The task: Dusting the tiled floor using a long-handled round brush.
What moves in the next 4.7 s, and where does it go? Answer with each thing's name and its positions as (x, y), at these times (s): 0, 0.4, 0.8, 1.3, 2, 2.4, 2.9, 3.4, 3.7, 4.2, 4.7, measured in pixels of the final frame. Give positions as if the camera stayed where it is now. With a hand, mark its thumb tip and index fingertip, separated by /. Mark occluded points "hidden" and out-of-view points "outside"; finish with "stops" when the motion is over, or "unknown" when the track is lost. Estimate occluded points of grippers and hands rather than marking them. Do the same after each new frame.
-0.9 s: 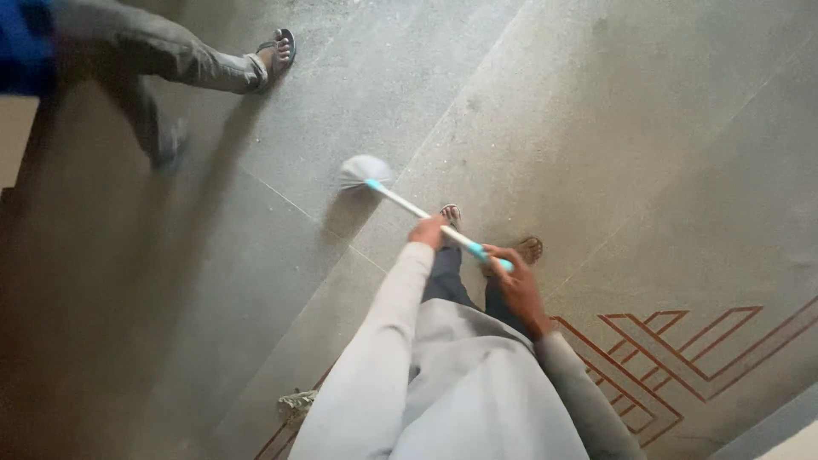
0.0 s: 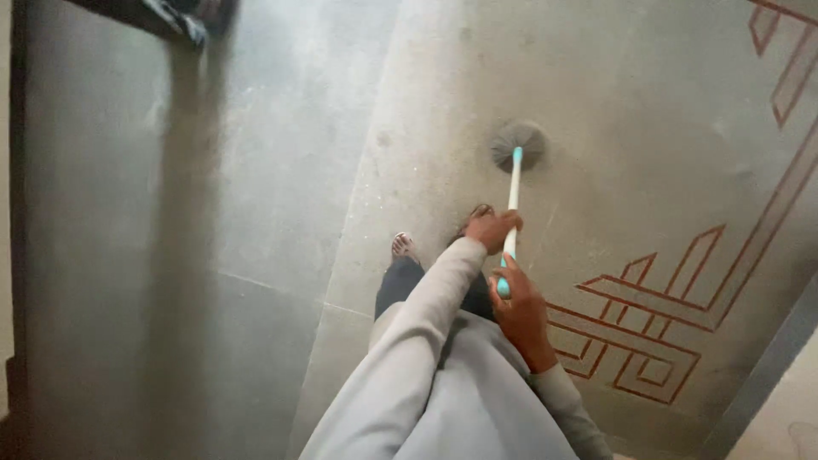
long-handled round brush with white and teal handle: (514, 198) (469, 191) (366, 193) (297, 222) (582, 103) (584, 98) (371, 150) (353, 145) (483, 44) (595, 9) (445, 25)
left hand: (513, 244)/(515, 234) (492, 226)/(494, 217) (414, 217)/(413, 206) (349, 232)/(347, 223) (575, 166)/(581, 152) (599, 158)/(598, 145) (418, 169)/(422, 168) (399, 168)/(401, 167) (507, 104)/(514, 91) (611, 80)/(604, 67) (502, 55)/(495, 51)
right hand: (493, 286)/(501, 267) (505, 256)/(505, 249) (414, 229)/(412, 223) (364, 229)/(364, 226) (604, 154)/(615, 145) (636, 147)/(639, 145) (451, 144)/(449, 143) (463, 125)/(462, 124) (523, 96)/(533, 92) (620, 61)/(626, 56) outside

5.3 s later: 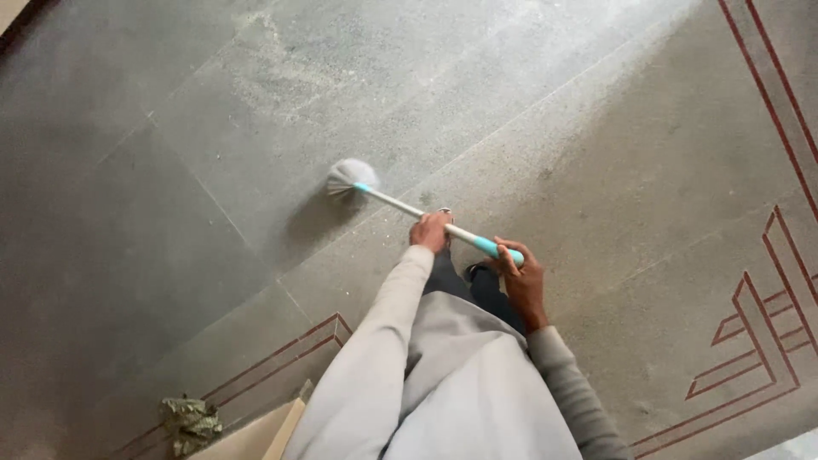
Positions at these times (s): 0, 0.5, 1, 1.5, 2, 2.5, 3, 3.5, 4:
long-handled round brush with white and teal handle: (409, 210) (577, 230) (703, 258) (619, 192) (514, 144) (448, 149) (680, 158) (736, 157) (595, 100)
left hand: (452, 226)/(450, 226) (558, 263)/(558, 261) (668, 300)/(664, 286) (615, 241)/(618, 230) (534, 177)/(536, 175) (477, 173)/(478, 172) (680, 211)/(673, 204) (719, 213)/(718, 202) (604, 148)/(593, 142)
right hand: (504, 249)/(499, 243) (640, 321)/(644, 316) (724, 333)/(734, 328) (708, 265)/(702, 257) (591, 175)/(587, 167) (553, 164)/(546, 161) outside outside (703, 122)/(697, 120)

